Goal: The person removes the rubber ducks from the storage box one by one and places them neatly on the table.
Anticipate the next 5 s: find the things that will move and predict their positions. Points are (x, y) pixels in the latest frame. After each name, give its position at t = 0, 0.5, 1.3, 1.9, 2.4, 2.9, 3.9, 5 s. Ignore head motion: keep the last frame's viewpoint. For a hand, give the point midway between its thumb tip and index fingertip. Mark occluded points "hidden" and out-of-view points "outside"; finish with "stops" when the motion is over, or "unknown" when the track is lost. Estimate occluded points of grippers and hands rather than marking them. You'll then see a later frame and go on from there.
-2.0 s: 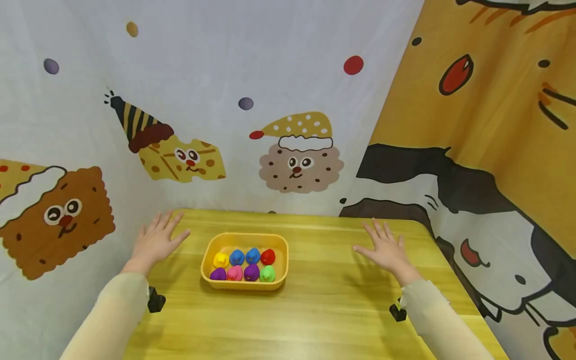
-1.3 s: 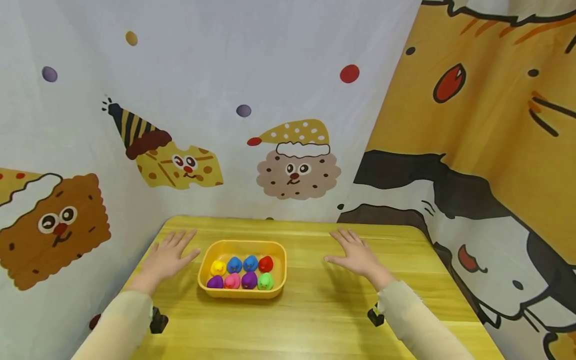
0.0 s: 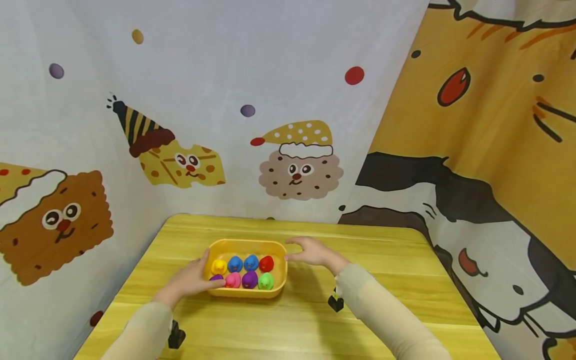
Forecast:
green rubber duck: (265, 282) (265, 282) (265, 282) (265, 282) (265, 282) (265, 282) (265, 282) (272, 268)
right hand: (285, 250) (279, 254) (271, 265) (265, 274) (264, 279) (263, 282) (264, 283) (273, 270)

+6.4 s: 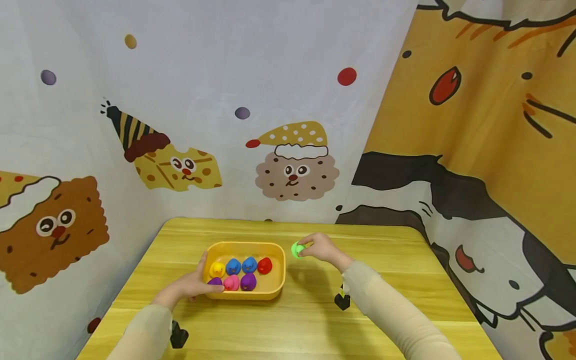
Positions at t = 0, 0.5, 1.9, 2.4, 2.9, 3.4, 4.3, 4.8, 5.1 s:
green rubber duck: (298, 250) (304, 251) (306, 262) stops
right hand: (298, 251) (304, 253) (306, 265) (306, 264) (306, 261) (305, 254) (288, 247) (278, 250) (275, 249)

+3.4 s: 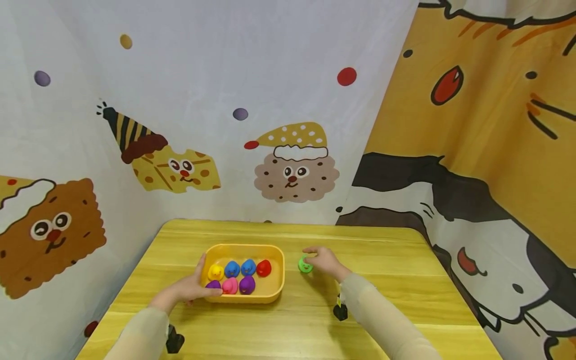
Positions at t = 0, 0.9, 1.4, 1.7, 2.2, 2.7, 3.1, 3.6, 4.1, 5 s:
right hand: (305, 256) (287, 249) (277, 253) (274, 252) (268, 254) (263, 261) (261, 264) stops

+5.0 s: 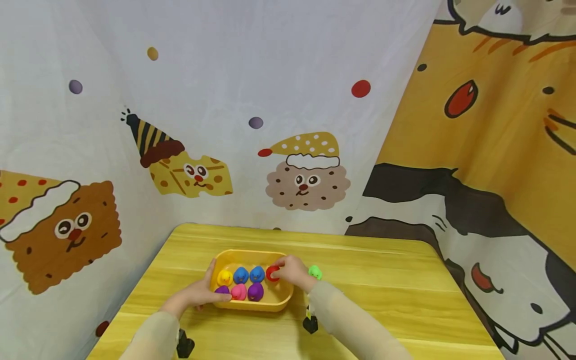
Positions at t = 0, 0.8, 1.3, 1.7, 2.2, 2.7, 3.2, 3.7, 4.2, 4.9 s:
red rubber duck: (273, 273) (278, 268) (283, 263) (293, 259) (302, 257) (315, 258) (325, 263) (331, 266) (335, 269) (337, 275)
right hand: (272, 273) (277, 268) (282, 261) (291, 257) (301, 255) (314, 257) (325, 261) (331, 264) (335, 268) (338, 274)

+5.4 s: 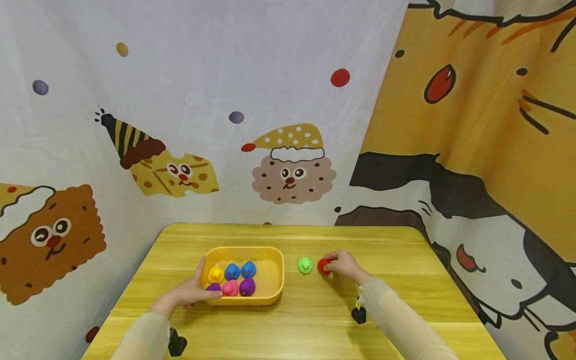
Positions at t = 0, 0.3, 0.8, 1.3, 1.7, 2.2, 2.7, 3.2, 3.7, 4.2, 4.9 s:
right hand: (325, 266) (325, 266) (324, 267) (325, 263) (319, 252) (298, 247) (280, 250) (264, 260) (254, 272) (250, 281) (245, 288)

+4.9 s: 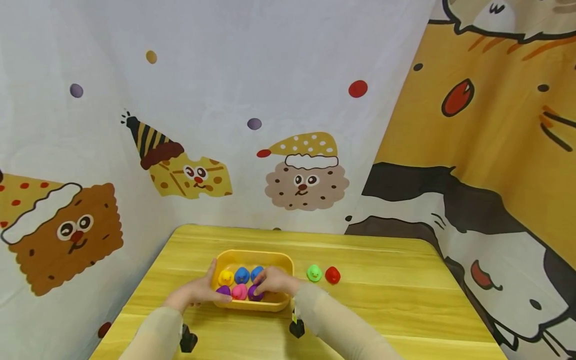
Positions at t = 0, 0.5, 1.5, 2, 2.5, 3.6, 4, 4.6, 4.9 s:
purple rubber duck: (256, 293) (256, 293) (260, 285) (265, 279) (273, 268) (297, 262) (308, 263) (327, 261) (337, 262)
right hand: (254, 292) (253, 292) (258, 285) (264, 280) (272, 269) (297, 263) (307, 263) (328, 262) (338, 262)

